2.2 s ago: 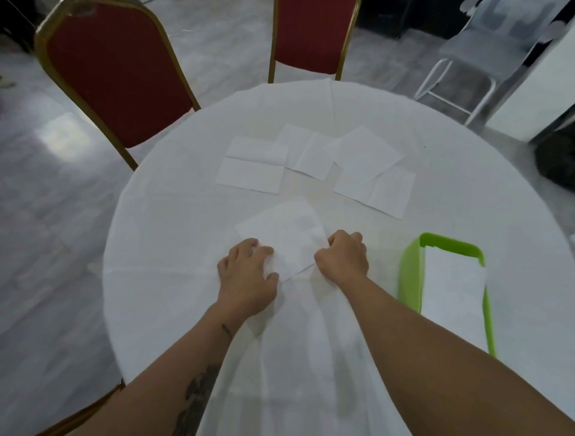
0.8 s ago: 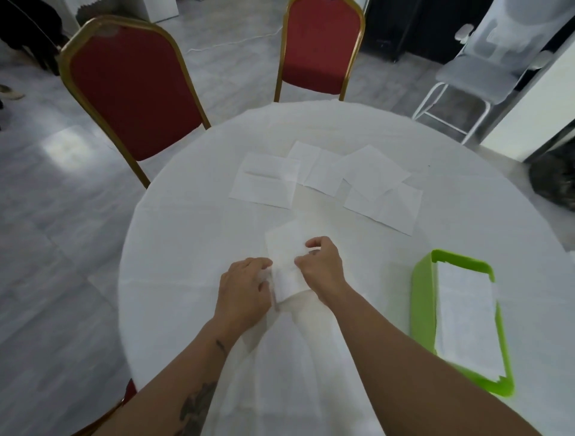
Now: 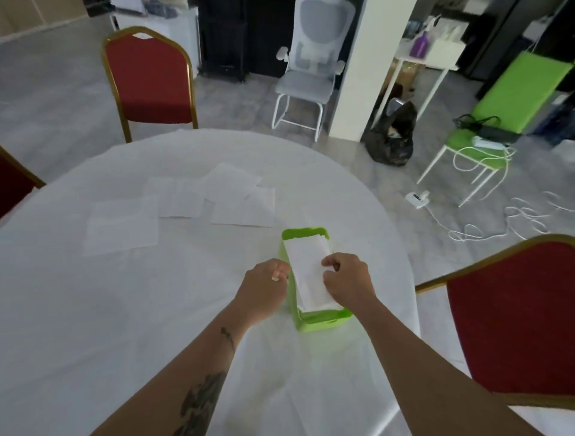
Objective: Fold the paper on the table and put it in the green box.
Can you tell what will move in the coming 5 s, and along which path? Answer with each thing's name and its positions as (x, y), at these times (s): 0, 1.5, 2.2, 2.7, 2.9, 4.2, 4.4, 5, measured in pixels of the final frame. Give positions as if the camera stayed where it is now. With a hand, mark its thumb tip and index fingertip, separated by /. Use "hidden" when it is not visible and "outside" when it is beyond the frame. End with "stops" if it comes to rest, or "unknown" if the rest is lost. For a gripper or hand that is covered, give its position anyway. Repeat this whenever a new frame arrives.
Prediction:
white paper napkin: (312, 271) (314, 249) stops
white paper napkin: (122, 225) (122, 225) (125, 228) (139, 235) (139, 236) (136, 254) (134, 255) (148, 256)
left hand: (279, 277)/(293, 272) (154, 268)/(163, 259) (160, 259)/(150, 242) (162, 286)/(167, 267) (153, 264)/(143, 249) (145, 274)/(114, 258) (144, 274)/(121, 261) (144, 283)/(128, 264)
right hand: (331, 276)/(321, 264) (212, 264)/(206, 255) (200, 261)/(190, 247) (206, 258)/(200, 239) (198, 247)/(195, 230) (162, 236)/(160, 231) (157, 245)/(158, 239) (164, 250)/(156, 248)

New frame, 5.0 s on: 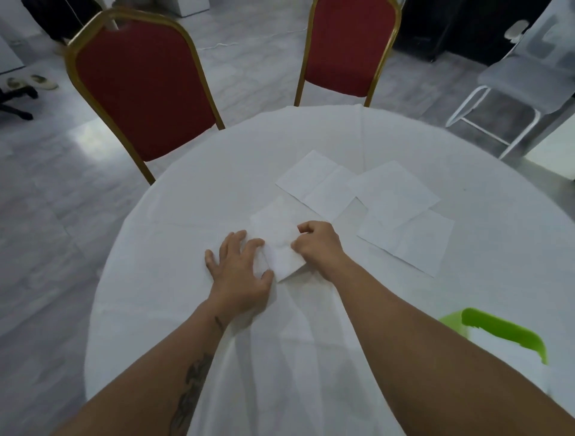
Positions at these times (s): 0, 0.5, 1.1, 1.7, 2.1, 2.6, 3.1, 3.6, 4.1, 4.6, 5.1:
white paper napkin: (280, 239) (408, 269) (458, 362) (446, 353) (487, 375) stops
white paper napkin: (411, 238) (411, 238) (411, 238) (411, 238) (411, 238) (411, 230) (386, 250) (333, 313) (329, 323) (310, 327) (299, 331)
left hand: (268, 271)/(262, 242) (378, 307)/(389, 292) (462, 399)/(476, 381) (451, 393)/(462, 374) (400, 307)/(405, 295) (371, 250)/(374, 231) (345, 275)/(351, 248) (312, 324)/(318, 290) (312, 354)/(312, 313) (291, 345)/(287, 317) (261, 335)/(266, 304)
right hand: (301, 246)/(293, 238) (457, 297)/(456, 301) outside/(543, 406) (512, 405)/(503, 365) (473, 309)/(464, 283) (418, 263)/(421, 237) (389, 288)/(390, 261) (368, 347)/(347, 309) (357, 355)/(365, 304) (337, 344)/(318, 323) (341, 344)/(329, 325)

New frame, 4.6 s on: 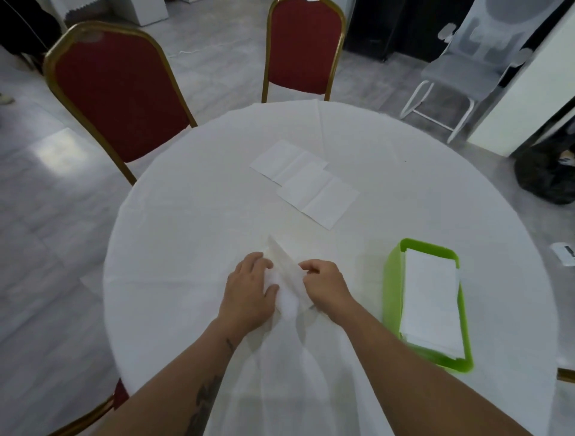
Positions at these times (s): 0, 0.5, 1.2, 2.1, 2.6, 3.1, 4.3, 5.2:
white paper napkin: (289, 274) (281, 280) (271, 279) (407, 280) (409, 290) (409, 299) (430, 313) (430, 313)
white paper napkin: (318, 195) (318, 195) (318, 195) (318, 195) (318, 195) (318, 195) (320, 185) (313, 223)
left hand: (275, 285)/(270, 266) (250, 281)/(252, 258) (257, 293)/(257, 269) (379, 277)/(392, 263) (390, 298)/(405, 284) (360, 281)/(376, 269) (321, 207)/(317, 208) (310, 251)/(303, 237)
right hand: (311, 279)/(295, 268) (314, 279)/(304, 270) (284, 284)/(285, 272) (438, 296)/(427, 269) (436, 308)/(435, 289) (428, 270)/(424, 259) (348, 243)/(351, 215) (330, 257)/(334, 231)

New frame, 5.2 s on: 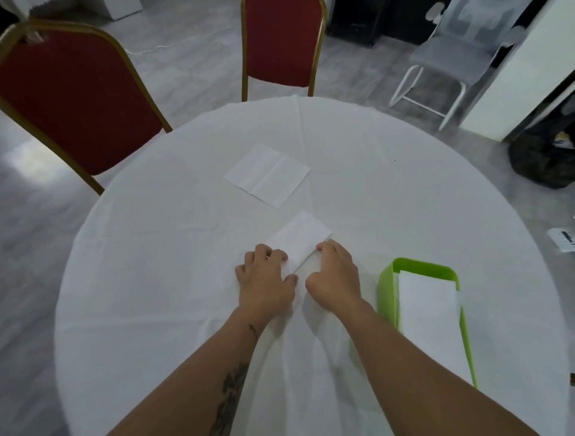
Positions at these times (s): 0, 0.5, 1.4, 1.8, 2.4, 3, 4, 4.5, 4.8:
white paper napkin: (295, 241) (301, 238) (404, 298) (415, 317) (409, 310) (431, 320) stops
white paper napkin: (267, 174) (267, 174) (267, 174) (267, 174) (267, 174) (267, 174) (273, 180) (292, 226) (286, 266)
left hand: (293, 273)/(285, 257) (289, 260)/(291, 262) (370, 292)/(381, 280) (393, 333)/(412, 311) (367, 324)/(390, 313) (285, 235)/(298, 228) (277, 204)/(270, 198) (274, 227)/(281, 229) (262, 277)/(268, 273)
right hand: (315, 280)/(319, 248) (329, 266)/(332, 247) (432, 302)/(415, 296) (455, 329)/(469, 295) (410, 335)/(409, 304) (324, 257)/(319, 236) (307, 245)/(305, 225) (312, 248)/(312, 233) (314, 272)/(308, 273)

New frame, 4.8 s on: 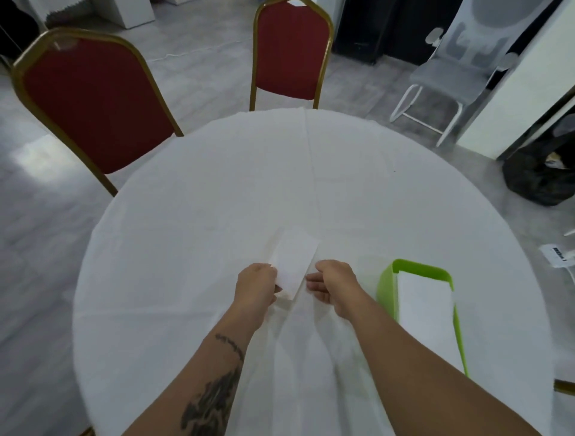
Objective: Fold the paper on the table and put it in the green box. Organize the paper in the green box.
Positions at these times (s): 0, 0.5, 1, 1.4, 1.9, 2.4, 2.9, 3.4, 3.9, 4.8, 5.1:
white paper napkin: (293, 263) (291, 263) (300, 260) (308, 261) (400, 293) (417, 325) (423, 329) (427, 330) (430, 328) (416, 316) (423, 326)
green plastic box: (421, 319) (421, 319) (421, 319) (421, 319) (421, 319) (421, 319) (421, 319) (421, 319) (421, 319) (421, 319) (411, 327)
left hand: (270, 272)/(275, 269) (283, 283)/(263, 270) (281, 272)/(281, 275) (297, 271)/(279, 250) (371, 293)/(371, 270) (387, 320)/(401, 308) (387, 324)/(406, 310) (392, 319)/(415, 312) (393, 323)/(412, 314) (376, 331)/(399, 299) (384, 332)/(391, 294)
right hand: (318, 270)/(313, 271) (317, 293)/(314, 287) (310, 281)/(308, 279) (319, 265)/(315, 268) (420, 307)/(405, 287) (434, 328)/(438, 299) (446, 341)/(458, 312) (448, 340)/(447, 341) (457, 333)/(468, 337) (417, 333)/(417, 298) (453, 337)/(467, 307)

